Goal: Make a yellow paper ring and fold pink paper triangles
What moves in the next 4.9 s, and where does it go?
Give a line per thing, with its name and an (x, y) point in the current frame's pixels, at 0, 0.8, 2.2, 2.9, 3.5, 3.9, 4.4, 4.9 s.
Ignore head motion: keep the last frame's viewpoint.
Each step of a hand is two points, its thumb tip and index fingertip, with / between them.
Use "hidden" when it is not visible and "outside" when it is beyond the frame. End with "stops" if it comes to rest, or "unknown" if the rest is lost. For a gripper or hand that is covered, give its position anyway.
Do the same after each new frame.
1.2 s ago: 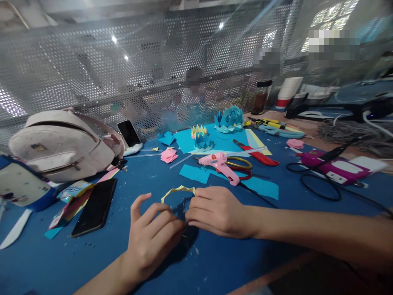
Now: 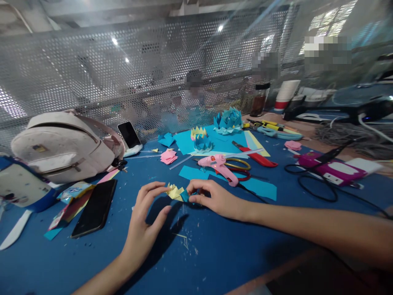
yellow and blue paper ring: (178, 195) (174, 209) (175, 208) (174, 210) (172, 197) (182, 208) (197, 248) (160, 219)
left hand: (166, 203)/(170, 191) (178, 212)/(178, 205) (179, 212)/(180, 206) (179, 213)/(178, 201) (172, 218)/(181, 223) (161, 207)/(165, 185) (161, 203)/(174, 203) (138, 182)/(159, 176)
right hand: (186, 199)/(188, 200) (184, 212)/(184, 207) (182, 216)/(182, 210) (183, 213)/(185, 210) (187, 211)/(185, 213) (189, 198)/(188, 198) (200, 196)/(200, 200) (196, 184)/(179, 178)

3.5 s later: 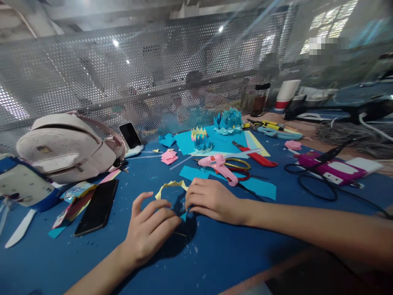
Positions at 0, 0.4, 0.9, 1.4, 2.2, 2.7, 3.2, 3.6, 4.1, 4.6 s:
yellow and blue paper ring: (172, 195) (176, 198) (181, 208) (159, 195) (137, 172) (158, 177) stops
pink paper square: hidden hidden hidden hidden hidden hidden hidden (168, 153) (165, 148) (162, 142)
left hand: (172, 217)/(181, 221) (161, 206)/(166, 184) (162, 202)/(174, 202) (139, 182)/(160, 175) (147, 181)/(147, 167) (161, 171)/(161, 165) unknown
right hand: (187, 210)/(185, 212) (189, 197)/(188, 197) (200, 195)/(199, 199) (195, 184)/(179, 178) (194, 207)/(176, 200) (197, 231)/(187, 237) (200, 237)/(192, 246) (201, 237)/(194, 249) stops

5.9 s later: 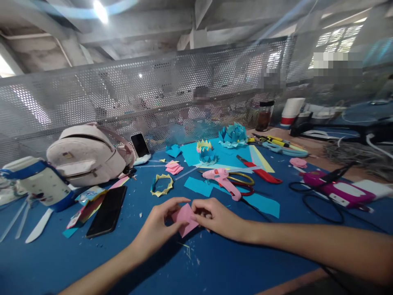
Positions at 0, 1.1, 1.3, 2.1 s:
left hand: (187, 221)/(190, 203) (192, 230)/(196, 218) (192, 227)/(197, 216) (193, 235)/(196, 222)
right hand: (189, 217)/(198, 219) (193, 209)/(193, 209) (193, 213)/(193, 210) (191, 214)/(202, 223)

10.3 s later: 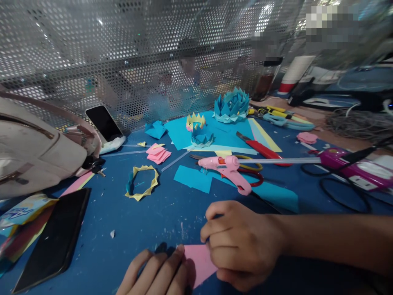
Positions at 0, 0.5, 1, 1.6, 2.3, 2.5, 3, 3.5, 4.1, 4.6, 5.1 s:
pink paper square: (199, 262) (198, 267) (202, 260) (195, 251) (193, 247) (193, 246) (193, 247) (193, 248) (193, 247) (191, 247) (197, 258)
right hand: (214, 277)/(221, 264) (202, 280)/(204, 250) (199, 241)/(199, 242) (202, 272)/(186, 255) (208, 244)/(178, 221) (210, 236)/(178, 207) (216, 218)/(186, 203) (215, 216)/(187, 204) (217, 218)/(187, 216) (212, 272)/(193, 250) (206, 259)/(204, 257)

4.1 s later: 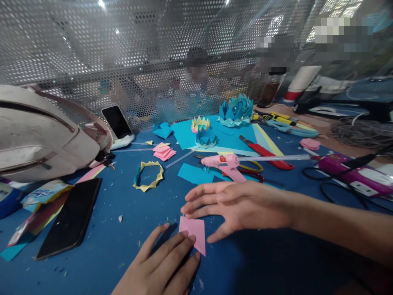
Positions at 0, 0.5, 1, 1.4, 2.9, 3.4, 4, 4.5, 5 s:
pink paper square: (193, 234) (191, 230) (196, 242) (195, 241) (192, 237) (192, 240) (193, 242) (194, 243) (194, 239)
left hand: (188, 274)/(200, 256) (188, 273)/(197, 247) (189, 275)/(196, 262) (186, 277)/(203, 261) unknown
right hand: (215, 202)/(189, 200) (209, 245)/(193, 229) (204, 242)/(202, 241) (201, 239)/(202, 247) (186, 244)/(195, 233) (186, 236)/(194, 232) (186, 244)/(193, 232) (187, 242)/(194, 232) (197, 239)/(195, 233)

